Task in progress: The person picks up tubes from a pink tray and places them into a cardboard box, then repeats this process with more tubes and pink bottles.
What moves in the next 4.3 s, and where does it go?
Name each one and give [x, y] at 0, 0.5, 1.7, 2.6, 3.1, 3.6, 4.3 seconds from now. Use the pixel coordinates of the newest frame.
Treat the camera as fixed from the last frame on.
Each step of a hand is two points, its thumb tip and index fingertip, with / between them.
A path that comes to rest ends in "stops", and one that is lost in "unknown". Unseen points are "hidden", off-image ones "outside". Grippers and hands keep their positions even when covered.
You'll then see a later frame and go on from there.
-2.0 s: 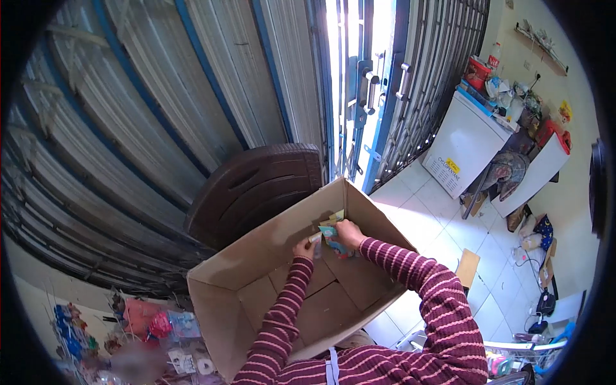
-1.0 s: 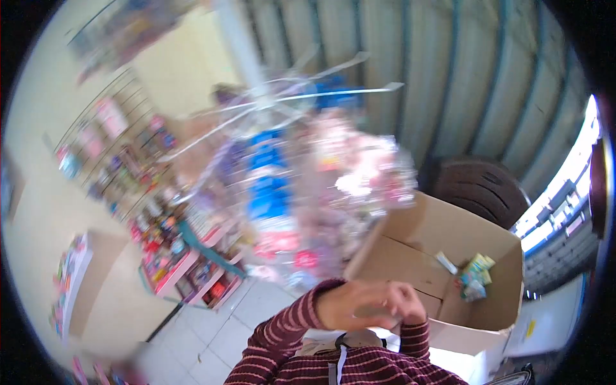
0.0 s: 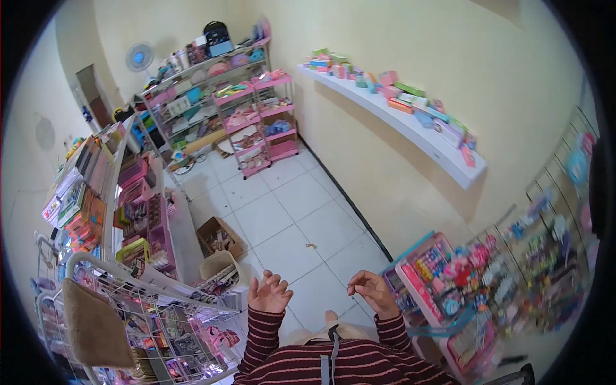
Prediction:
yellow tube with green end: hidden hidden [235, 73] [237, 82] [238, 66] [276, 79] [293, 192]
teal tube with orange cap: hidden hidden [239, 68] [236, 77] [248, 66] [283, 82] [264, 206]
left hand: [253, 280]/[265, 274] [243, 226]/[250, 216] [230, 92]/[233, 90] [236, 97]/[236, 96] [233, 79]/[234, 80] [272, 98]/[283, 96] [313, 211]/[306, 224]
right hand: [357, 289]/[352, 284] [308, 190]/[301, 188] [259, 81]/[257, 82] [244, 88]/[243, 86] [248, 79]/[250, 77] [285, 102]/[286, 104] [269, 226]/[275, 230]

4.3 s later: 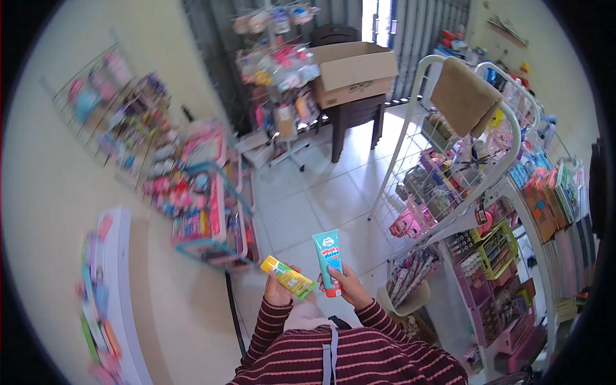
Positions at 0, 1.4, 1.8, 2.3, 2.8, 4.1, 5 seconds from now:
yellow tube with green end: [288, 277] [337, 47] [341, 39] [345, 53] [349, 78] hidden hidden
teal tube with orange cap: [329, 263] [354, 57] [357, 49] [352, 48] [353, 57] hidden hidden
left hand: [274, 271]/[287, 264] [328, 63]/[334, 64] [338, 53]/[338, 55] [346, 61]/[345, 63] [345, 88]/[344, 89] [349, 172]/[331, 173] [405, 325]/[400, 336]
right hand: [331, 267]/[325, 268] [355, 72]/[353, 75] [358, 60]/[358, 62] [352, 56]/[354, 55] [353, 65]/[354, 65] [282, 155]/[284, 159] [315, 383]/[320, 382]

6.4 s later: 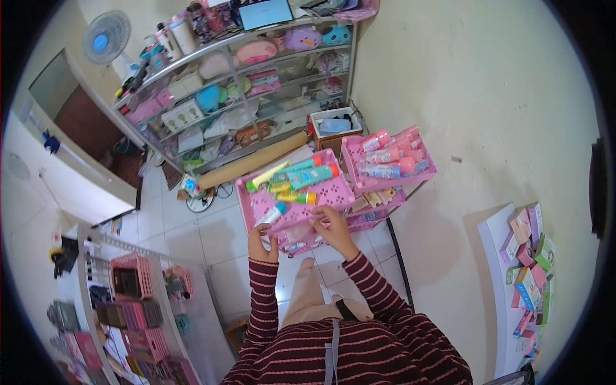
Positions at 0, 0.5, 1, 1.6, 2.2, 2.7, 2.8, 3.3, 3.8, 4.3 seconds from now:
white tube with blue cap: [270, 218] [278, 211] [336, 241] outside outside hidden hidden hidden hidden hidden
yellow tube with green end: [296, 197] [289, 191] [395, 284] outside hidden hidden hidden hidden hidden hidden
left hand: [273, 238]/[265, 228] [281, 222]/[277, 204] [343, 235]/[349, 228] outside outside unknown
right hand: [315, 223]/[315, 213] [300, 207]/[303, 193] [377, 295]/[381, 282] outside unknown

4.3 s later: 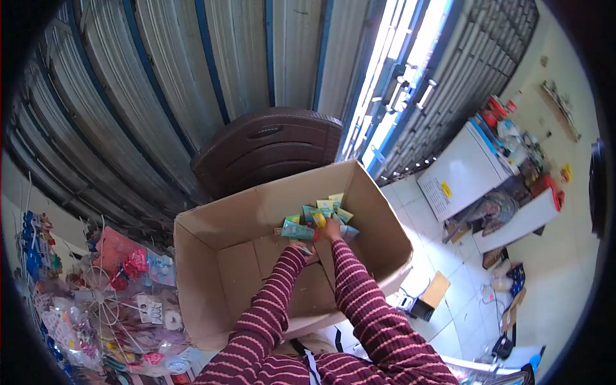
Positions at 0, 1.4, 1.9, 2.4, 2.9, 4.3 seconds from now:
left hand: [302, 229]/[309, 229] outside unknown
right hand: [316, 227]/[322, 220] outside unknown

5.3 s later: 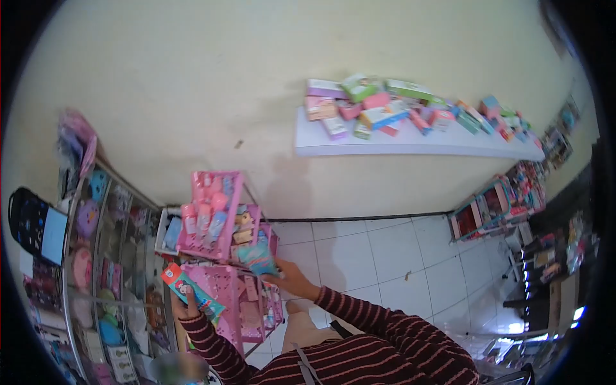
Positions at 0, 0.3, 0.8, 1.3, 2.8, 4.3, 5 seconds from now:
teal tube with orange cap: [257, 258] [429, 263] [491, 327] [528, 292] [568, 302] hidden hidden
teal tube with orange cap: [193, 292] [372, 279] [493, 292] [539, 267] [576, 280] hidden hidden
left hand: [192, 288]/[186, 281] [371, 272]/[369, 267] [498, 291]/[503, 283] [540, 267]/[545, 263] [578, 275]/[575, 283] unknown
right hand: [269, 277]/[264, 267] [430, 269]/[422, 267] [490, 326]/[488, 324] [529, 291]/[526, 290] [572, 297]/[570, 298] unknown

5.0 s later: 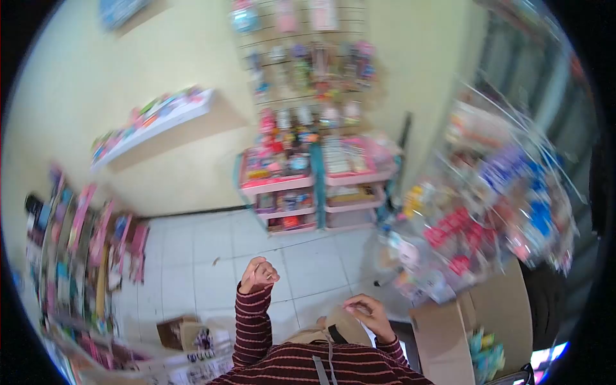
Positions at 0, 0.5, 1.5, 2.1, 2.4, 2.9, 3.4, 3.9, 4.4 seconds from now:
pale yellow tube with green cap: hidden hidden [71, 236] [71, 236] [71, 236] [71, 234] [72, 233] [80, 237] [109, 202]
yellow tube with green end: hidden hidden [76, 234] [76, 234] [76, 234] [74, 236] [77, 238] [77, 213] [106, 208]
left hand: [252, 275]/[262, 258] [159, 283]/[162, 269] [92, 259]/[92, 253] [82, 242]/[82, 242] [76, 239]/[76, 240] [72, 240]/[70, 239] [73, 238]/[71, 236] [80, 241]/[78, 239] [107, 203]/[111, 202]
right hand: [352, 308]/[349, 302] [198, 239]/[196, 239] [106, 222]/[106, 224] [89, 214]/[89, 214] [77, 216]/[77, 217] [76, 231]/[73, 231] [78, 235]/[75, 233] [77, 213]/[76, 208] [101, 212]/[105, 207]

